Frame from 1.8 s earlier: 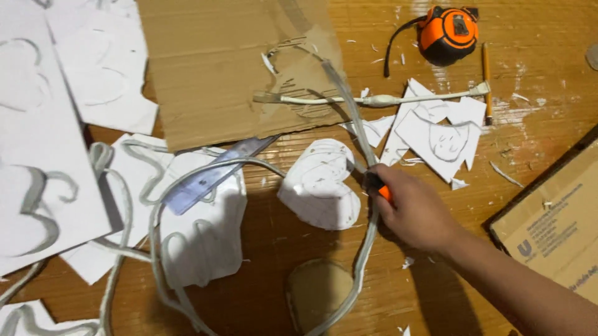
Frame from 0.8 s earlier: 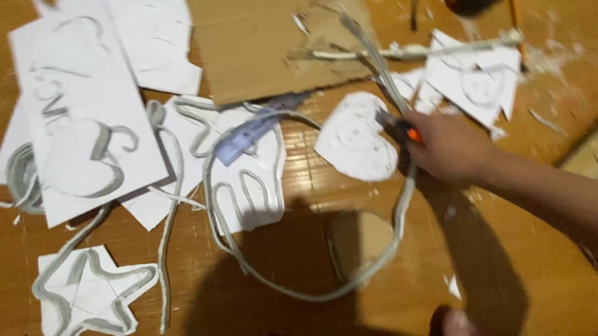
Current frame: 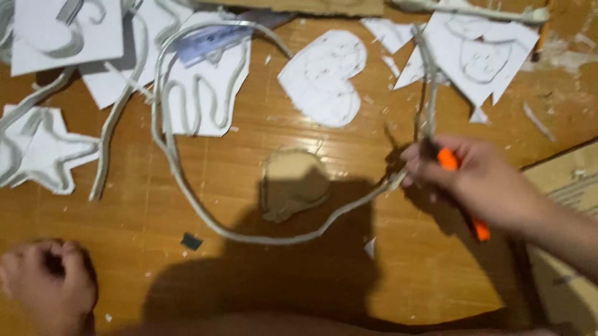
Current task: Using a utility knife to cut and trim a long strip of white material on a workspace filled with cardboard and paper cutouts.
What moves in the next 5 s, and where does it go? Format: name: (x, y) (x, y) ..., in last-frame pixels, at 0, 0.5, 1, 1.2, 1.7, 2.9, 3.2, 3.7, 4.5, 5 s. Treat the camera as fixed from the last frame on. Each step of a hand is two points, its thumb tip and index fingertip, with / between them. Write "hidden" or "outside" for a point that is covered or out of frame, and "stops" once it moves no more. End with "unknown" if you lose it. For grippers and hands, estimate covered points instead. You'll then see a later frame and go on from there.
orange and black utility knife: (449, 162) (534, 213) (525, 248) (476, 218) (480, 228) (478, 218) (475, 218) (472, 220) (470, 219) (463, 210)
long translucent white strip: (234, 236) (208, 310) (217, 261) (234, 268) (245, 269) (250, 282) (251, 284) (245, 281) (234, 282) (216, 288)
left hand: (68, 248)/(58, 257) (169, 295)/(149, 290) (386, 191)/(373, 183) (417, 198)/(421, 170) (421, 222)/(423, 188) (424, 217)/(436, 213) (421, 215)/(423, 216) (417, 218)/(412, 218) (415, 217)/(441, 178) (422, 208)/(437, 196)
right hand: (415, 166)/(401, 169) (521, 205)/(486, 181) (540, 217)/(491, 206) (489, 232)/(464, 205) (455, 236)/(456, 186) (454, 226)/(446, 175) (452, 224)/(440, 174) (457, 228)/(447, 178) (457, 229)/(456, 216) (442, 215)/(455, 212)

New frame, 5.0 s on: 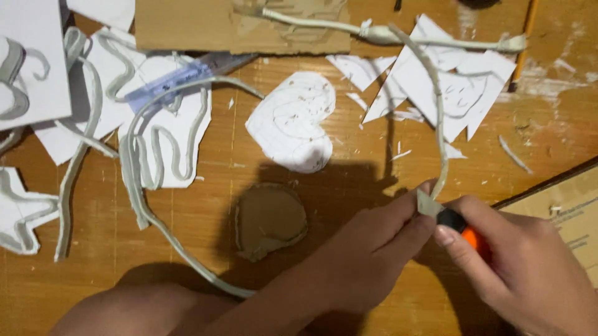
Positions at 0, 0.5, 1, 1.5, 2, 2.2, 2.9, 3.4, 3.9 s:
long translucent white strip: (215, 280) (198, 277) (211, 281) (217, 279) (232, 274) (234, 274) (241, 273) (243, 271) (239, 268)
left hand: (423, 222)/(439, 214) (422, 223)/(435, 219) (414, 209)/(425, 205) (424, 227)/(449, 207) (421, 221)/(440, 200) (424, 219)/(443, 210) (426, 227)/(440, 196) (423, 224)/(442, 196) (425, 217)/(448, 199)
right hand: (444, 237)/(457, 235) (435, 231)/(442, 233) (445, 226)/(448, 234) (445, 229)/(452, 236) (451, 240)/(448, 221) (450, 237)/(447, 219) (450, 243)/(447, 236) (444, 241)/(455, 244) (450, 239)/(444, 232)

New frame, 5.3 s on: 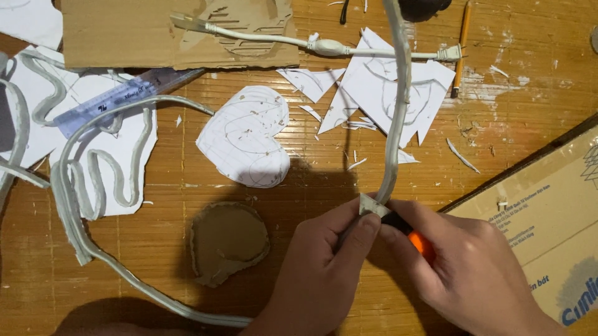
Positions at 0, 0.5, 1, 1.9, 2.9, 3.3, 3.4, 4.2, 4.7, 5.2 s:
long translucent white strip: (192, 314) (198, 317) (205, 313) (207, 307) (208, 303) (208, 303) (208, 304) (204, 309) (203, 308) (214, 306)
left hand: (371, 227)/(391, 225) (376, 233)/(395, 228) (373, 231)/(393, 230) (373, 231)/(384, 219) (374, 230)/(379, 212) (374, 227)/(376, 218) (374, 226)/(376, 220) (367, 226)/(386, 215) (371, 235)/(380, 221) (372, 231)/(370, 213)
right hand: (393, 242)/(395, 225) (392, 246)/(392, 230) (387, 245)/(394, 240) (380, 238)/(392, 250) (383, 238)/(391, 250) (382, 236)/(391, 238) (383, 235)/(391, 236) (395, 238)/(395, 227) (391, 240)/(392, 232) (388, 241)/(391, 231)

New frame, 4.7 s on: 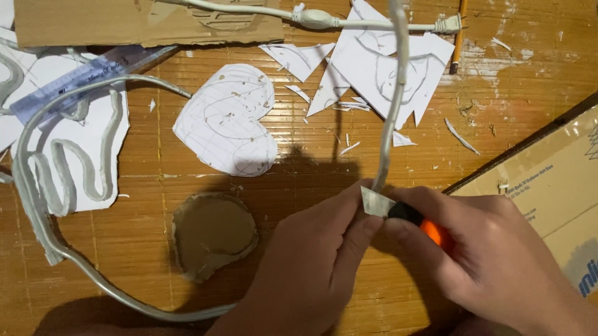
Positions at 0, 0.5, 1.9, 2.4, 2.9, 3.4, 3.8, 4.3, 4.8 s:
orange and black utility knife: (426, 227) (425, 229) (420, 227) (422, 226) (433, 202) (432, 225) (433, 229) stops
long translucent white strip: (178, 316) (191, 313) (196, 313) (198, 316) (196, 315) (184, 315) (189, 314) (196, 307) (195, 309)
left hand: (373, 227)/(382, 210) (373, 223)/(371, 202) (368, 223)/(371, 211) (375, 225)/(370, 209) (359, 215)/(373, 200) (377, 230)/(396, 221) (386, 236)/(401, 216) (383, 232)/(401, 208) (380, 230)/(393, 211)
right hand: (393, 230)/(394, 220) (389, 232)/(392, 220) (383, 229)/(392, 235) (385, 229)/(388, 223) (408, 203)/(410, 212) (397, 230)/(393, 210) (399, 237)/(396, 217) (403, 241)/(395, 201) (389, 239)/(388, 210)

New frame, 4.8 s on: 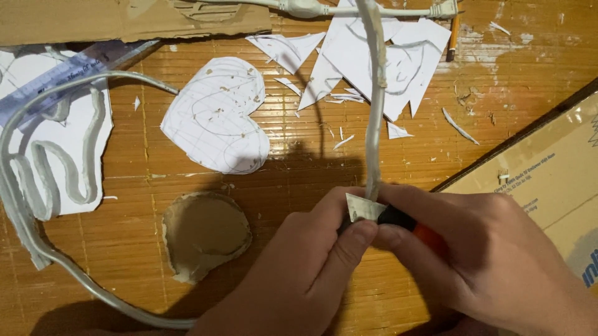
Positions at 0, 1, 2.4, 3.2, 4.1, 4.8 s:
orange and black utility knife: (419, 231) (418, 225) (417, 224) (415, 226) (452, 200) (409, 230)
long translucent white strip: (168, 323) (170, 318) (169, 312) (168, 310) (163, 315) (164, 319)
left hand: (363, 233)/(378, 211) (364, 227)/(363, 233) (360, 227)/(370, 217) (356, 227)/(371, 206) (344, 207)/(363, 193) (353, 217)/(362, 208)
right hand: (376, 240)/(376, 210) (373, 232)/(375, 205) (379, 233)/(378, 206) (375, 234)/(375, 203) (423, 202)/(399, 186) (369, 219)/(377, 183)

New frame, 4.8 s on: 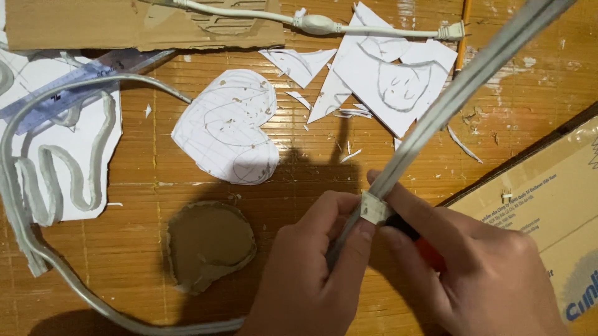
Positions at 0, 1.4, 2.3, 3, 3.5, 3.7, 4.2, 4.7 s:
orange and black utility knife: (420, 245) (447, 239) (439, 251) (442, 247) (439, 246) (440, 245) (436, 251) (445, 251)
long translucent white strip: (182, 329) (154, 328) (148, 313) (150, 314) (148, 315) (146, 316) (155, 316) (164, 314)
left hand: (368, 232)/(376, 222) (377, 249)/(401, 203) (390, 252)/(409, 220) (389, 252)/(402, 221) (387, 249)/(398, 226) (387, 247)/(392, 223) (389, 253)/(407, 220) (396, 253)/(403, 215)
right hand: (382, 234)/(388, 198) (420, 249)/(411, 216) (394, 252)/(394, 235) (397, 243)/(395, 242) (392, 240)/(402, 239) (396, 246)/(407, 232) (394, 251)/(399, 233) (399, 252)/(400, 230)

